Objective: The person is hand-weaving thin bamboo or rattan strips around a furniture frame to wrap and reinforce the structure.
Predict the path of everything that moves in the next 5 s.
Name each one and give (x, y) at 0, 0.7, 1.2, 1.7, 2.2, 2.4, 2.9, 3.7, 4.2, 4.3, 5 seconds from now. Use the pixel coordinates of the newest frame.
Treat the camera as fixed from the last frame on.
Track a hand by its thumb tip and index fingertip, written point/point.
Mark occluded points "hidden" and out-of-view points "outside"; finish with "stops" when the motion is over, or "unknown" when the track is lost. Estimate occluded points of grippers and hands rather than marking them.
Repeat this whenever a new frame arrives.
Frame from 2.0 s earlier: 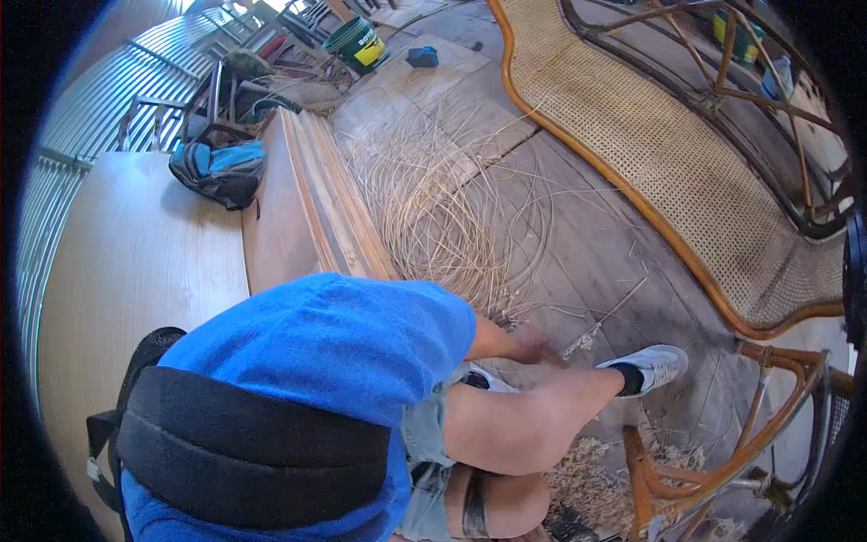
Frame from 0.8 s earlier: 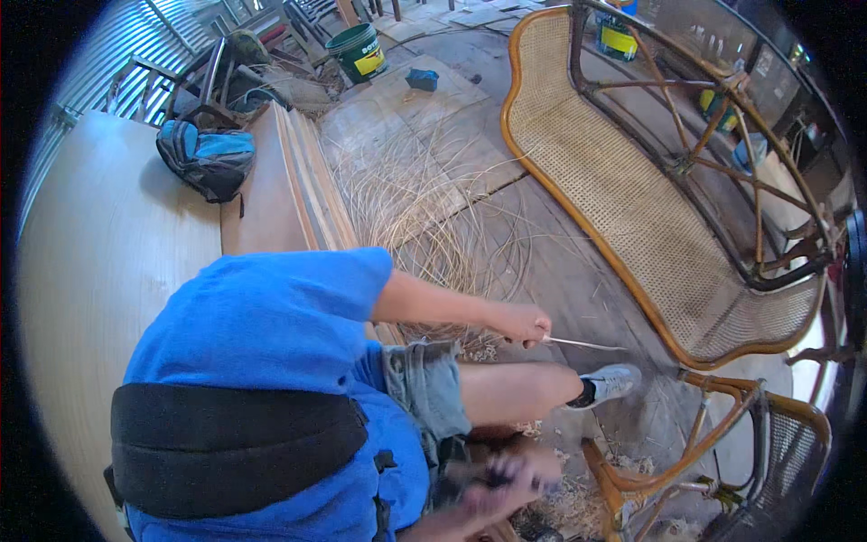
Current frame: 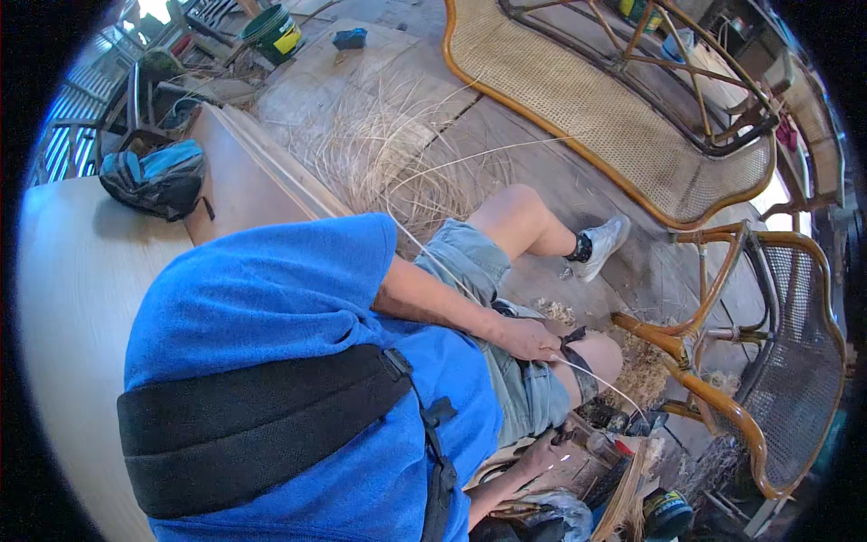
long thin rattan strip: (454, 279) (466, 281) (550, 338) (480, 280) (558, 369) (609, 393) (547, 354) (553, 357) (542, 346) (593, 351) (588, 378)
dark-handled knife: (562, 434) (570, 431) (575, 420) (579, 410) (584, 400) (586, 397) (589, 388) (585, 384) (603, 407) (602, 413) (582, 402)
left hand: (555, 361)/(548, 359) (572, 400)/(569, 398) (502, 301)/(498, 299) (579, 384)/(573, 388) (541, 356)/(536, 353) (573, 375)/(563, 376) (495, 330)/(483, 317) (509, 337)/(488, 331) (462, 288)/(447, 281) (534, 322)/(513, 326) (546, 365)/(526, 358)
right hand: (555, 429)/(563, 422) (610, 424)/(602, 417) (665, 501)/(657, 508) (606, 403)/(597, 391) (627, 454)/(622, 452) (602, 425)/(606, 422) (588, 384)/(588, 395) (583, 383)/(583, 396) (604, 398)/(597, 401) (601, 399)/(593, 399) (608, 392)/(592, 389)

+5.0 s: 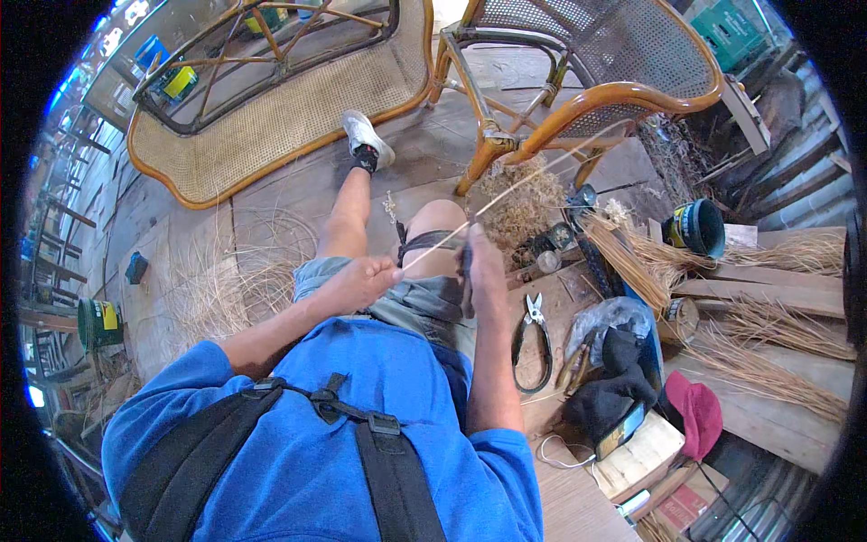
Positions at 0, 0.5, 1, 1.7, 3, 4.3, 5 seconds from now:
long thin rattan strip: (440, 244) (462, 244) (462, 245) (411, 272) (437, 233) (435, 210) (486, 238)
dark-handled knife: (467, 260) (438, 301) (436, 302) (515, 279) (484, 253) hidden hidden
left hand: (401, 276)/(389, 290) (414, 269)/(402, 285) (405, 276)/(396, 289) (345, 299)/(336, 316) (411, 268)/(427, 261) (441, 267)/(450, 269) (434, 252)/(431, 255)
right hand: (470, 232)/(462, 245) (428, 269)/(424, 265) (428, 265)/(427, 268) (512, 247)/(507, 247) (475, 237)/(478, 248) (495, 237)/(498, 236) (576, 229)/(570, 238)

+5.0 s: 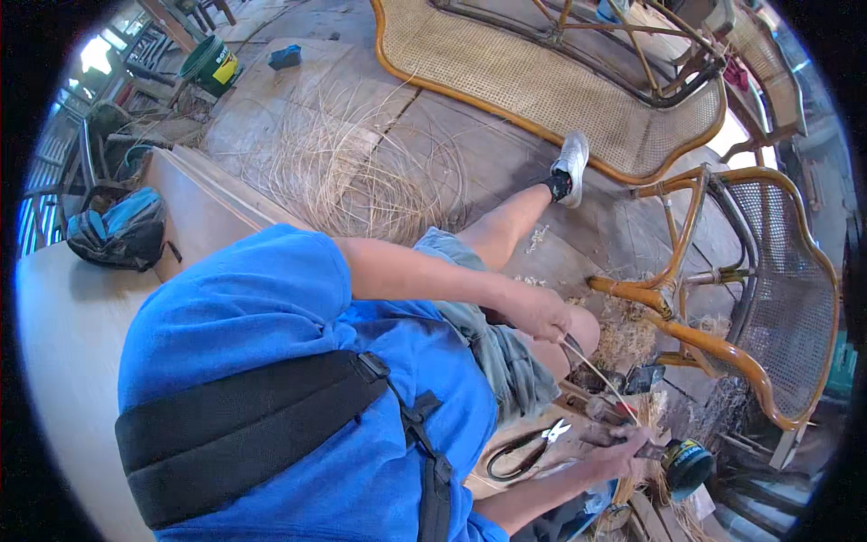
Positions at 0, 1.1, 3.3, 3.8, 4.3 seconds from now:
long thin rattan strip: (596, 373) (588, 348) (556, 384) (535, 356) (532, 356)
dark-handled knife: hidden (569, 372) (561, 409) (564, 389) (558, 389)
left hand: (557, 343)/(550, 338) (551, 353)/(544, 358) (664, 133)/(664, 110) (604, 189)/(612, 163) (594, 350)/(617, 297)
right hand: (646, 431)/(636, 429) (579, 369)/(575, 377) (593, 389)/(587, 392) (581, 372)/(573, 370) (595, 372)/(582, 361)

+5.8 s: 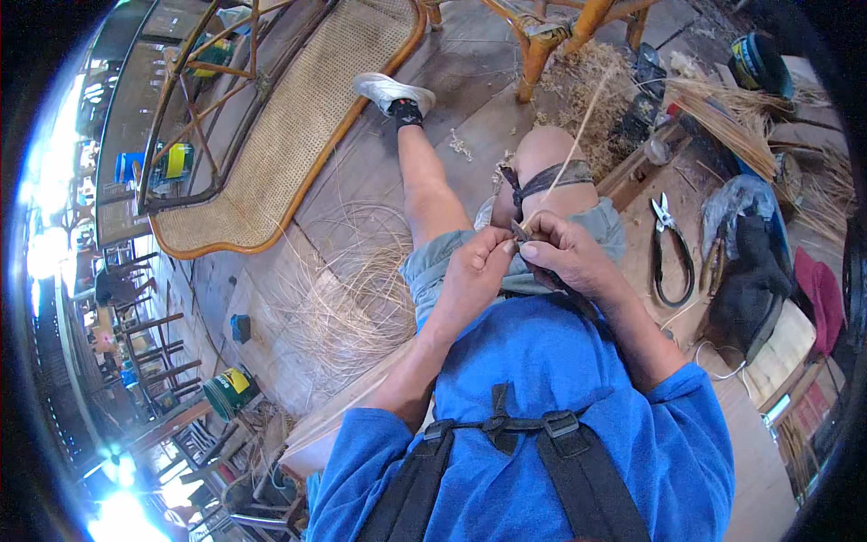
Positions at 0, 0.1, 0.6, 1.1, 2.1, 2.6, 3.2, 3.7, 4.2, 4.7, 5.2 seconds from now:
long thin rattan strip: (550, 190) (551, 195) (509, 260) (210, 281) (545, 171) (580, 95) (587, 159) (550, 187) (528, 214) (508, 243) (539, 210)
dark-handled knife: (545, 264) (547, 270) (589, 240) (555, 256) (657, 134) hidden (600, 184) (608, 161) (570, 185) (628, 170) (583, 177)
left hand: (510, 245)/(516, 245) (507, 259)/(515, 261) (455, 314)/(461, 320) (218, 276)/(252, 259) (389, 307)/(389, 305) (450, 279)/(454, 284) (564, 187)/(550, 193) (521, 225)/(507, 240) (488, 264)/(477, 280) (420, 336)/(415, 353) (506, 248)/(497, 259)
right hand: (527, 247)/(524, 243) (531, 245)/(527, 244) (576, 205)/(567, 210) (521, 210)/(511, 214) (677, 70)/(665, 68) unknown

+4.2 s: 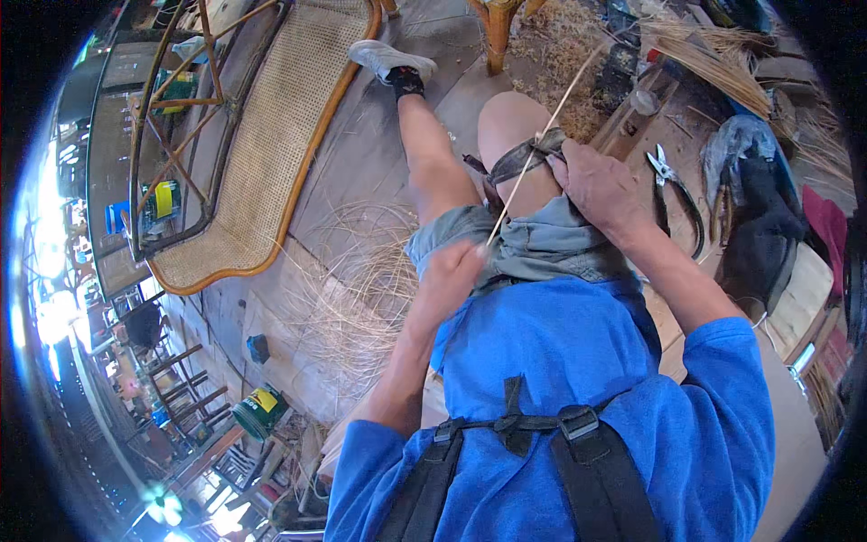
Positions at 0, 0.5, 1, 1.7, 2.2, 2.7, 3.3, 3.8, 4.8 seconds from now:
long thin rattan strip: (515, 190) (499, 223) (525, 184) (520, 195) (547, 124) (540, 127) (538, 134) (500, 227) (502, 219)
dark-handled knife: (554, 152) (613, 125) (566, 140) (560, 146) (560, 141) (559, 153) (580, 136) (552, 148) (555, 146)
left hand: (481, 250)/(473, 268) (425, 335)/(423, 353) (497, 231)/(491, 242) (487, 254)/(481, 273) (529, 165)/(521, 184) (535, 157)/(533, 174) (531, 160)/(526, 180) (441, 334)/(435, 348) (449, 307)/(444, 330)
right hand: (555, 160)/(569, 157) (599, 124)/(605, 135) (562, 149)/(585, 150) (560, 155)/(576, 149) (565, 147)/(582, 145) (566, 159)/(583, 157) (576, 149)/(592, 150) (555, 156)/(573, 155) (558, 154)/(579, 154)

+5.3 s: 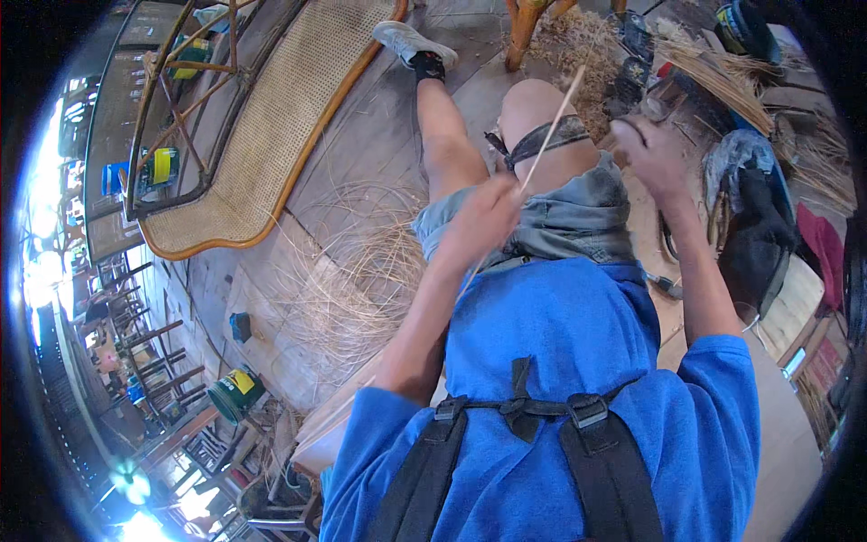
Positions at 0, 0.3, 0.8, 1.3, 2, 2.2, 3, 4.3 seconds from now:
long thin rattan strip: (539, 156) (542, 163) (568, 121) (515, 217) (568, 122) (527, 188) (551, 166) (567, 131)
dark-handled knife: (629, 129) (582, 129) (584, 133) (580, 131) (573, 136) (583, 133) stops
left hand: (524, 193)/(523, 210) (516, 198)/(506, 209) (557, 140)/(549, 159) (432, 331)/(424, 352) (547, 157)/(533, 167) (471, 263)/(459, 282) (523, 210)/(512, 219) (558, 145)/(548, 167)
right hand: (617, 128)/(621, 127) (583, 138)/(603, 143) (587, 139)/(602, 143) (578, 139)/(596, 141) (574, 144)/(590, 139) (583, 140)/(602, 142) (580, 144)/(598, 146) (583, 147)/(594, 142)

